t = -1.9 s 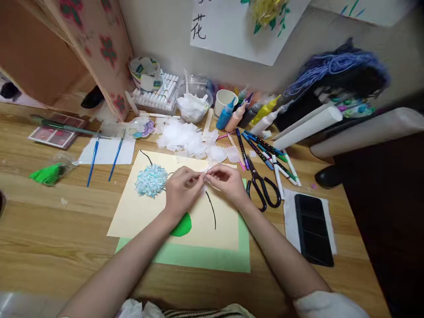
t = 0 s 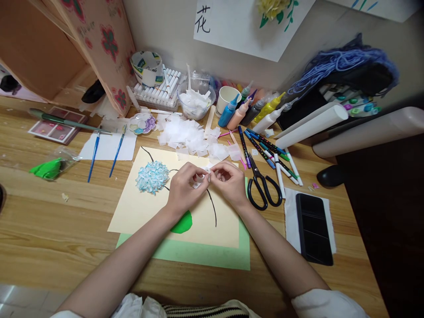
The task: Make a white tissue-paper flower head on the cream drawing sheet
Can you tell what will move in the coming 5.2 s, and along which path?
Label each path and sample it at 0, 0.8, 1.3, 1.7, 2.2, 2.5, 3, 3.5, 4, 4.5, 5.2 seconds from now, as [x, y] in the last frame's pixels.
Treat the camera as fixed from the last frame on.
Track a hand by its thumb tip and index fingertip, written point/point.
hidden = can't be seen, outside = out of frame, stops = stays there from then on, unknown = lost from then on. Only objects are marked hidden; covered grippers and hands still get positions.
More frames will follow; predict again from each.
left hand: [207, 176]/[207, 176] [203, 174]/[204, 174] [204, 174]/[204, 175] [196, 170]/[195, 171] [201, 170]/[205, 157] [195, 171]/[202, 168] [207, 176]/[209, 176] [206, 174]/[205, 175] [207, 175]/[211, 172] [207, 173]/[208, 172] [208, 174]/[210, 177]
right hand: [211, 173]/[211, 173] [208, 174]/[207, 174] [210, 174]/[209, 174] [226, 160]/[228, 161] [214, 169]/[214, 167] [213, 174]/[211, 176] [213, 170]/[213, 173] [211, 175]/[213, 176] [210, 170]/[212, 170] [213, 173]/[210, 173] [215, 175]/[215, 175]

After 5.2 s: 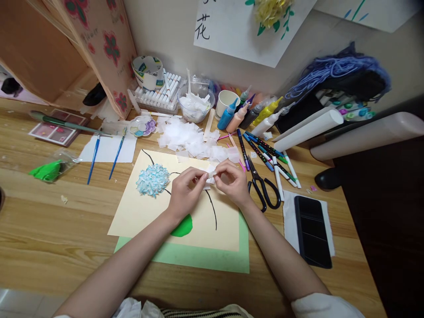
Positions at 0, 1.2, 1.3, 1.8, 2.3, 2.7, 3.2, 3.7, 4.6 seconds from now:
left hand: [207, 176]/[209, 180] [206, 178]/[208, 181] [207, 178]/[208, 181] [207, 179]/[207, 184] [202, 178]/[202, 182] [203, 178]/[203, 182] [200, 178]/[200, 182] [202, 173]/[202, 178] [204, 174]/[203, 175]
right hand: [215, 177]/[214, 177] [211, 179]/[209, 178] [211, 178]/[208, 178] [213, 177]/[210, 181] [227, 161]/[225, 164] [213, 170]/[215, 173] [223, 161]/[225, 165] [220, 168]/[218, 162] [209, 177]/[204, 174]

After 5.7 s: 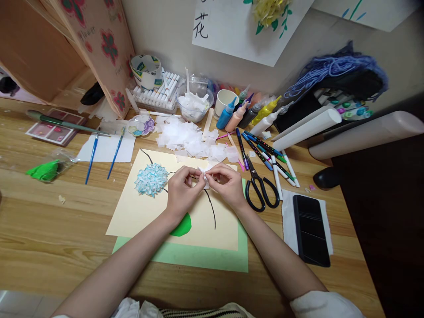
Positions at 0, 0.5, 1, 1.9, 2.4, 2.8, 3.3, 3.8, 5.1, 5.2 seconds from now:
left hand: [203, 176]/[202, 177] [206, 178]/[206, 175] [199, 172]/[199, 175] [201, 174]/[200, 176] [198, 172]/[197, 176] [193, 170]/[192, 173] [198, 172]/[197, 176] [200, 172]/[199, 175] [203, 174]/[201, 175] [203, 175]/[202, 175]
right hand: [207, 176]/[205, 176] [208, 175]/[209, 177] [212, 173]/[214, 174] [212, 171]/[215, 180] [215, 170]/[217, 180] [223, 164]/[225, 175] [239, 155]/[241, 163] [214, 172]/[212, 168] [206, 174]/[204, 175] [207, 173]/[205, 175]

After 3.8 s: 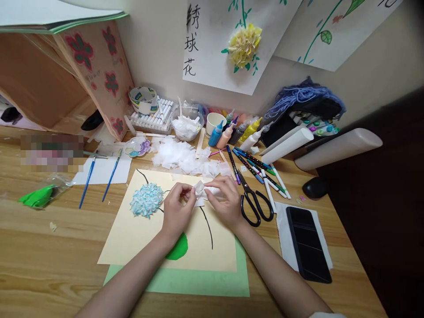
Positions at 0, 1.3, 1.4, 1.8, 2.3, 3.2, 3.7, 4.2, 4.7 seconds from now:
right hand: [208, 189]/[206, 186] [201, 191]/[199, 192] stops

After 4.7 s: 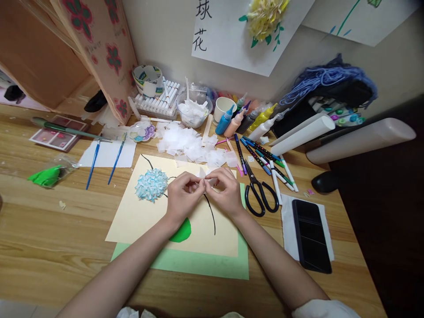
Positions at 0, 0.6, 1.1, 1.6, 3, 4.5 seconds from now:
white tissue-paper piece: [203, 177] [204, 178] [204, 179] [204, 180] [204, 171] [224, 162]
left hand: [204, 182]/[203, 185] [205, 182]/[204, 185] [206, 182]/[205, 185] [204, 183]/[203, 185] [189, 165]/[188, 168] [228, 158]/[223, 163]
right hand: [207, 181]/[205, 181] [208, 181]/[207, 183] [207, 181]/[206, 181] [209, 180]/[207, 182] [222, 168]/[220, 171] [224, 164]/[226, 166]

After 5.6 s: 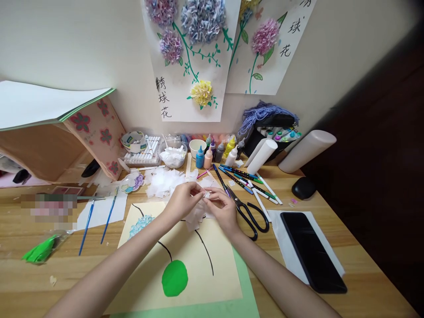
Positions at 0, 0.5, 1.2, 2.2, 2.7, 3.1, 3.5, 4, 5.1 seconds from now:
white tissue-paper piece: [206, 194] [197, 188] [197, 186] hidden hidden hidden hidden hidden hidden
small white tissue-paper square: hidden hidden hidden hidden hidden hidden hidden [190, 218] [158, 185]
left hand: [204, 192]/[204, 195] [195, 184]/[193, 185] [194, 182]/[191, 184] [181, 155]/[185, 157] [140, 191]/[154, 186] [162, 306]/[154, 315] [154, 308]/[150, 315] [146, 304]/outside [153, 189]/[157, 188]
right hand: [205, 199]/[206, 201] [208, 196]/[210, 198] [205, 197]/[206, 198] [205, 199]/[205, 197] [193, 208]/[191, 193] [209, 199]/[204, 199] [203, 216]/[203, 212] [197, 215]/[193, 220] [153, 189]/[158, 189]

